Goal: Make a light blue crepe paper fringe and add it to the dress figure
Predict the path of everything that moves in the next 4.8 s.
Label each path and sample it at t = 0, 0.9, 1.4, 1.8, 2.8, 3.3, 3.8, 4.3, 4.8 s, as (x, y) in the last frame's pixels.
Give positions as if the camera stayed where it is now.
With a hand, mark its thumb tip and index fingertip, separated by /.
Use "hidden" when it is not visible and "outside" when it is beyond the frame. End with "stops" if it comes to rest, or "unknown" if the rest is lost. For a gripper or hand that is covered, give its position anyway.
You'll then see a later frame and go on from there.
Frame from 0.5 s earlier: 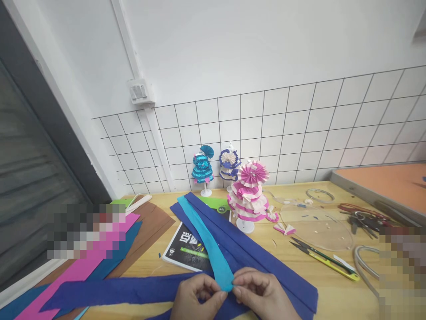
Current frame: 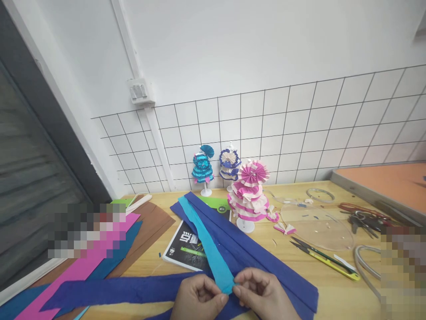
light blue crepe paper strip: (209, 244) (212, 249) (215, 245) (214, 250) (219, 250) (219, 251) (216, 250) (214, 248) (212, 248)
left hand: (226, 295)/(218, 300) (230, 302)/(226, 290) (229, 299)/(224, 289) (225, 298)/(224, 292) (221, 292)/(228, 291) (223, 295)/(231, 294) (223, 293)/(227, 295) (224, 292)/(225, 296) (225, 290)/(215, 295)
right hand: (230, 286)/(234, 287) (230, 295)/(230, 279) (230, 292)/(230, 276) (231, 293)/(227, 280) (234, 289)/(230, 294) (233, 291)/(228, 297) (230, 291)/(232, 293) (232, 290)/(233, 293) (233, 286)/(238, 282)

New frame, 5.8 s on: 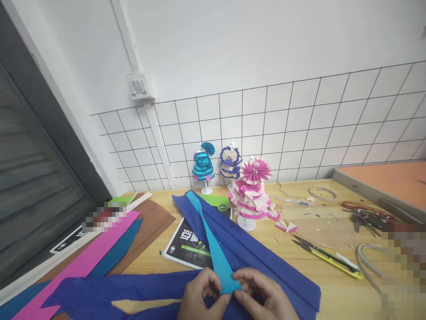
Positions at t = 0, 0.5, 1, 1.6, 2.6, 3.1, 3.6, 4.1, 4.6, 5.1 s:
left hand: (226, 298)/(221, 297) (221, 290)/(226, 291) (221, 293)/(226, 283) (224, 291)/(230, 294) (229, 295)/(224, 298) (230, 294)/(225, 296) (229, 299)/(220, 289) (227, 301)/(220, 290) (228, 293)/(228, 289) (229, 295)/(224, 287)
right hand: (236, 289)/(232, 281) (235, 288)/(225, 286) (236, 289)/(229, 293) (235, 287)/(235, 297) (232, 286)/(237, 288) (233, 285)/(237, 288) (232, 284)/(235, 274) (230, 293)/(230, 276) stops

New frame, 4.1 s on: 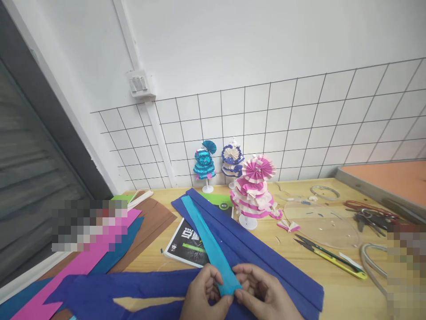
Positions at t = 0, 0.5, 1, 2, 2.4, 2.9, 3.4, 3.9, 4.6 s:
left hand: (229, 300)/(222, 288) (229, 291)/(230, 288) (231, 294)/(226, 286) (228, 290)/(230, 285) (227, 289)/(231, 288) (225, 289)/(233, 294) (227, 291)/(232, 295) (226, 287)/(228, 289) (227, 291)/(226, 292)
right hand: (233, 292)/(232, 275) (236, 284)/(235, 272) (236, 287)/(234, 275) (236, 288)/(231, 287) (236, 285)/(230, 284) (236, 285)/(232, 290) (236, 287)/(232, 284) (236, 285)/(235, 288) (235, 285)/(236, 287)

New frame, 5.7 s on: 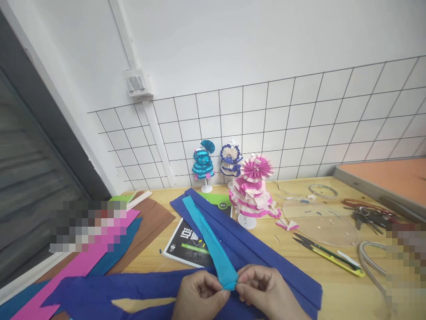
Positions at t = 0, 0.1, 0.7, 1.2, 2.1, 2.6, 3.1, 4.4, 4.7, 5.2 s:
left hand: (227, 292)/(221, 295) (226, 291)/(220, 294) (235, 297)/(219, 283) (228, 293)/(221, 282) (227, 290)/(231, 287) (224, 294)/(229, 280) (224, 291)/(228, 289) (226, 291)/(230, 289) (228, 289)/(228, 289) (228, 289)/(225, 289)
right hand: (233, 290)/(238, 290) (233, 290)/(239, 292) (232, 294)/(235, 284) (233, 285)/(233, 277) (234, 286)/(226, 287) (235, 285)/(228, 287) (236, 287)/(229, 289) (234, 285)/(231, 288) (235, 285)/(234, 285) (236, 285)/(238, 285)

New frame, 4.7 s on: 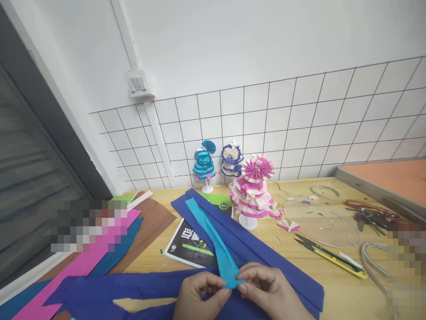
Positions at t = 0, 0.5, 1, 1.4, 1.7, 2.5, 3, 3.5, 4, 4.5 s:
left hand: (229, 290)/(229, 289) (229, 290)/(226, 290) (230, 289)/(220, 288) (236, 294)/(222, 269) (234, 294)/(222, 269) (226, 290)/(231, 285) (222, 291)/(227, 292) (224, 292)/(230, 285) (226, 289)/(228, 288) (230, 289)/(222, 276)
right hand: (236, 286)/(235, 285) (237, 285)/(239, 285) (237, 284)/(242, 286) (235, 288)/(238, 280) (235, 295)/(232, 272) (236, 286)/(230, 288) (237, 286)/(232, 292) (237, 284)/(232, 289) (236, 286)/(236, 285) (236, 284)/(238, 285)

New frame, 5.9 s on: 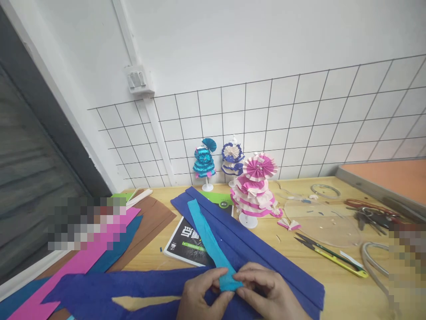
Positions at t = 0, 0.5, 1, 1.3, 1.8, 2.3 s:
left hand: (225, 292)/(228, 271) (227, 292)/(230, 275) (224, 288)/(229, 287) (222, 290)/(227, 292) (226, 292)/(233, 290) (226, 296)/(233, 293)
right hand: (236, 290)/(230, 286) (236, 286)/(229, 284) (236, 288)/(229, 290) (238, 287)/(233, 295) (234, 288)/(230, 282) (235, 295)/(229, 286)

